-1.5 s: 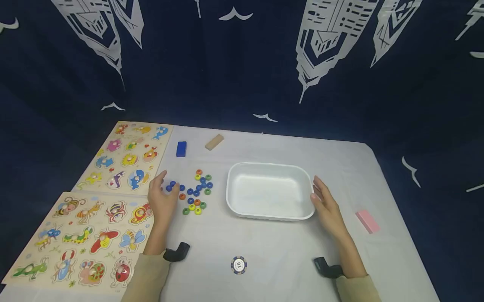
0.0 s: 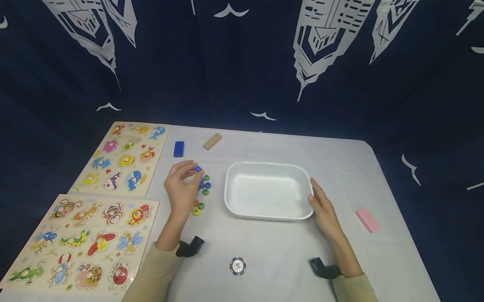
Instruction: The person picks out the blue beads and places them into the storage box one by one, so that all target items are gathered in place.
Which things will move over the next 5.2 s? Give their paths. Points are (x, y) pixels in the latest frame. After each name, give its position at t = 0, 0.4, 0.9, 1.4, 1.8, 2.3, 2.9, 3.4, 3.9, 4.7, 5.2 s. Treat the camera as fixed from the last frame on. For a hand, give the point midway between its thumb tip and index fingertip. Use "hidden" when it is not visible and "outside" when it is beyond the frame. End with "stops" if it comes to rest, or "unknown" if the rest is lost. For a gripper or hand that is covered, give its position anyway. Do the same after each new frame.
blue bead: (198, 169) (283, 172) (292, 188) (287, 187) stops
blue bead: (169, 190) (169, 190) (169, 190) (169, 190) (169, 190) (170, 190) (170, 190) (188, 169) (280, 175) (279, 187) (279, 187)
left hand: (206, 168) (290, 173) (299, 189) (298, 183) (229, 174) (176, 178) (175, 186) (196, 170) (286, 177) (258, 177) (184, 173)

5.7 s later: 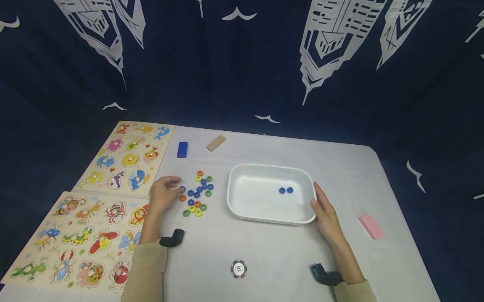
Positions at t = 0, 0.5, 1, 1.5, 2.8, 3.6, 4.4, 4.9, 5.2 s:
blue bead: (182, 189) (182, 180) (255, 174) (277, 182) (280, 190) stops
blue bead: (191, 193) (191, 193) (191, 193) (191, 193) hidden (190, 193) (265, 176) (273, 186) (273, 188)
left hand: (187, 184) (189, 179) (259, 174) (284, 184) (199, 181) (196, 191) (270, 176) (280, 187) (282, 187)

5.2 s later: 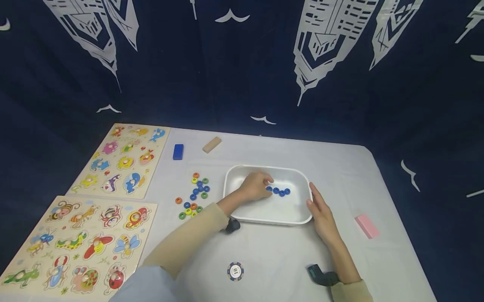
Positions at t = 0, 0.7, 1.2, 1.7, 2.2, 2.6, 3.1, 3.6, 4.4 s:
blue bead: (187, 205) (187, 205) (187, 205) (187, 204) (209, 179) (262, 183) (271, 188) (278, 194) (276, 198)
left hand: (278, 188) (205, 183) (191, 194) (194, 203) (215, 180) (267, 184) (278, 190) (282, 194) (215, 184)

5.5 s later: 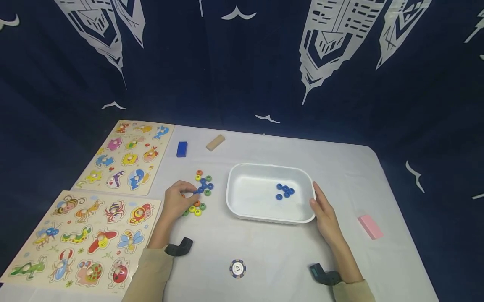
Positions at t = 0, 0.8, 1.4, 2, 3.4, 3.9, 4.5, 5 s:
blue bead: (197, 192) (269, 178) (277, 190) stops
blue bead: (200, 190) (200, 190) (200, 190) hidden (203, 178) (260, 178) (274, 188) (274, 188)
left hand: (203, 192) (275, 179) (282, 191) (238, 182) (211, 179) (266, 179) (278, 187) (249, 180)

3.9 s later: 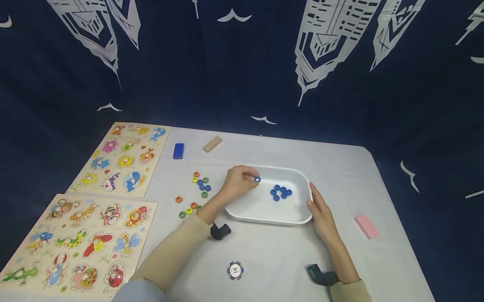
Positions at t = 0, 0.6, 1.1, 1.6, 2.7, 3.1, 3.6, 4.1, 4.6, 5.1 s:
blue bead: (257, 180) (271, 189) stops
blue bead: (202, 188) (202, 188) (202, 188) (202, 188) (203, 179) (242, 171) (267, 184) (273, 193) stops
left hand: (263, 180) (275, 188) (246, 181) (204, 176) (210, 178) (247, 172) (273, 185) (275, 193) (246, 179) (205, 170)

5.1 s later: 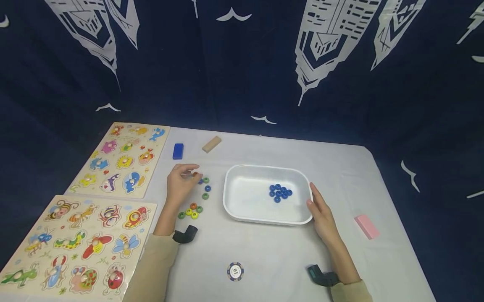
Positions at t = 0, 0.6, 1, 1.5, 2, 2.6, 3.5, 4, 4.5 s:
blue bead: (200, 181) (200, 181) (206, 172) (252, 175) (267, 187) (268, 191) stops
blue bead: (207, 188) (207, 188) (207, 188) (207, 188) (207, 188) (207, 188) (207, 188) (207, 187) (239, 175)
left hand: (205, 171) (205, 180) (212, 173) (257, 177) (273, 188) (269, 183) (215, 183) (214, 186) (245, 175)

